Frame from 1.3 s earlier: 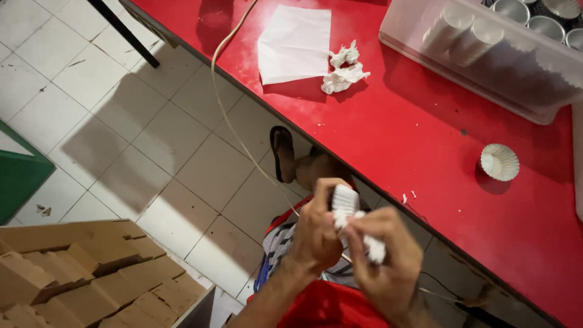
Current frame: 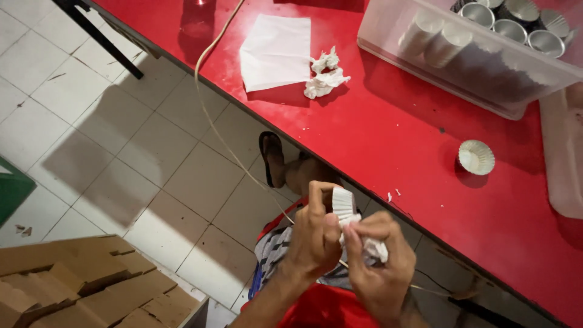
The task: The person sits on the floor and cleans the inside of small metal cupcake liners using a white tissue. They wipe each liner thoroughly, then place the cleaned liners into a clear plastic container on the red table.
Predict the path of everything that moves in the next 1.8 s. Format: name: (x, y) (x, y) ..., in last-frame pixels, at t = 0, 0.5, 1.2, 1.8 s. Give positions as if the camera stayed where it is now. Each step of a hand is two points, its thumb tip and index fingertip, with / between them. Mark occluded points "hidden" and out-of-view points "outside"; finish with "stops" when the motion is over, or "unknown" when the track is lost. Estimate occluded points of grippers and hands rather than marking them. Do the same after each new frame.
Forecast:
fluted metal cupcake liner: (343, 205) (343, 227) (348, 224) (369, 185)
crumpled white tissue: (366, 240) (370, 206) (377, 197) (426, 204)
left hand: (334, 214)/(340, 200) (330, 250)/(341, 205) (334, 228)/(347, 199) (377, 202)/(354, 163)
right hand: (347, 229)/(353, 231) (363, 199)/(354, 200) (363, 194)/(363, 202) (419, 200)/(420, 199)

